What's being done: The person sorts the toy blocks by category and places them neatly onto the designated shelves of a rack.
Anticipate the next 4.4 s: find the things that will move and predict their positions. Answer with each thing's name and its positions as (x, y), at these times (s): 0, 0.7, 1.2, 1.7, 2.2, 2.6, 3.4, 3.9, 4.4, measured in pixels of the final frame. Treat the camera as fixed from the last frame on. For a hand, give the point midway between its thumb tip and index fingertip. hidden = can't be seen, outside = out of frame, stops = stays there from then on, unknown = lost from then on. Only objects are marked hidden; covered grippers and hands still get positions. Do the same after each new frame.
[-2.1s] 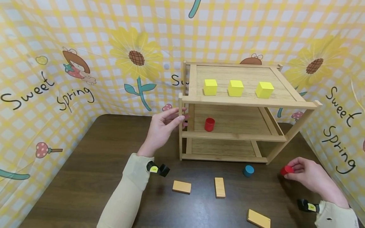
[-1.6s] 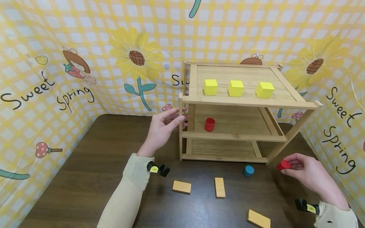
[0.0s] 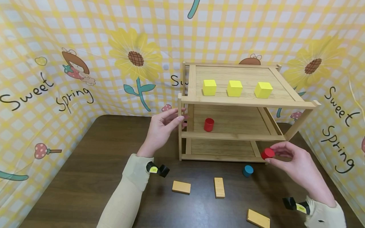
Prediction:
short red cylinder: (267, 154) (260, 148) (254, 144) (247, 140) (239, 137) (233, 132) (227, 127) stops
right hand: (261, 154) (253, 148) (248, 144) (242, 140) (234, 136) (227, 132) (221, 127) (223, 126) (231, 130)

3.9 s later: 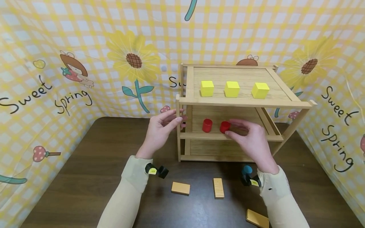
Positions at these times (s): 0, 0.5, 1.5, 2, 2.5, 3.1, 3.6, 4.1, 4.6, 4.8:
right hand: (221, 127) (229, 131) (237, 137) (239, 143) (240, 149) (241, 155) (240, 158) (241, 165) (240, 170) (239, 170)

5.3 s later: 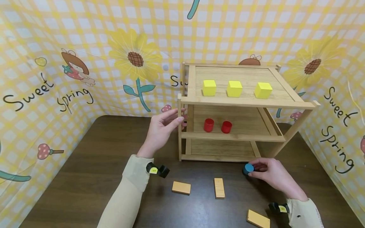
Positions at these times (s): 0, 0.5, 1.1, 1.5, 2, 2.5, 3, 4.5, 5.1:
blue cylinder: (248, 169) (249, 167) (248, 163) (247, 159) (247, 155) (248, 153) (249, 152) (253, 146) (255, 142)
right hand: (241, 167) (241, 165) (240, 161) (240, 159) (240, 155) (242, 153) (243, 151) (247, 146) (249, 141)

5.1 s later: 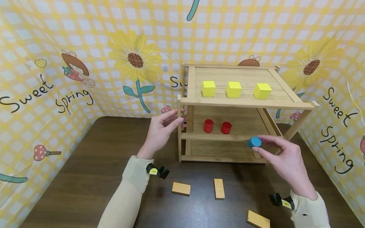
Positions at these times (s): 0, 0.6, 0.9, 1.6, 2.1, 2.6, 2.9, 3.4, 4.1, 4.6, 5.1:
blue cylinder: (254, 142) (254, 139) (253, 137) (252, 132) (251, 130) stops
right hand: (248, 142) (248, 138) (248, 136) (246, 132) (245, 129) (244, 128) (245, 128) (246, 128) (243, 131) (232, 136) (216, 144)

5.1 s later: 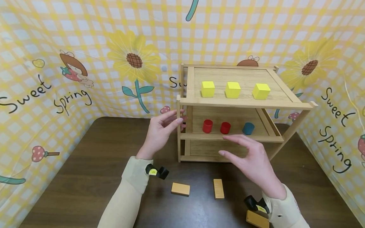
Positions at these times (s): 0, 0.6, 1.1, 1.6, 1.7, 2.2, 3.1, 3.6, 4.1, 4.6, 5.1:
flat wooden block: (181, 189) (181, 189) (181, 189) (181, 189) (181, 189) (181, 189) (183, 184) (190, 176) (199, 169) (203, 165) (204, 159)
right hand: (215, 145) (194, 160) (182, 175) (179, 187) (179, 188) (179, 189) (184, 183) (190, 176) (198, 169) (202, 164) (203, 160)

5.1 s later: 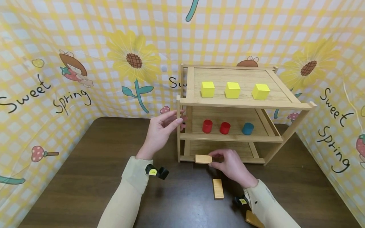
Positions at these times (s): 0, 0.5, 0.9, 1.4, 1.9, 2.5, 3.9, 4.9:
right hand: (202, 160) (202, 155) (201, 153) (201, 152) (202, 151) (205, 153) (214, 179) (215, 190)

